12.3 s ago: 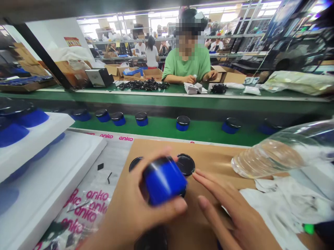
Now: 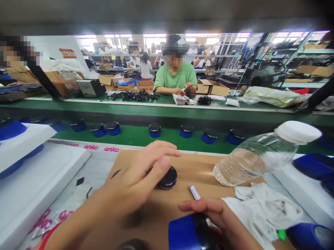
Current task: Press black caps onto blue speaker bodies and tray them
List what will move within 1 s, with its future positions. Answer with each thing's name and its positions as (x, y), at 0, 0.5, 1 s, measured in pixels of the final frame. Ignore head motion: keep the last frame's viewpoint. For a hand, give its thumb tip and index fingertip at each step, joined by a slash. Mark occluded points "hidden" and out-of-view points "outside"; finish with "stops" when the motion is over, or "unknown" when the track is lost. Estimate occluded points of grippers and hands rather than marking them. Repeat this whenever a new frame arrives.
blue speaker body with black cap: hidden (161, 226) (174, 231)
left hand: (173, 161)/(182, 155) (165, 236)/(169, 210) outside/(176, 204)

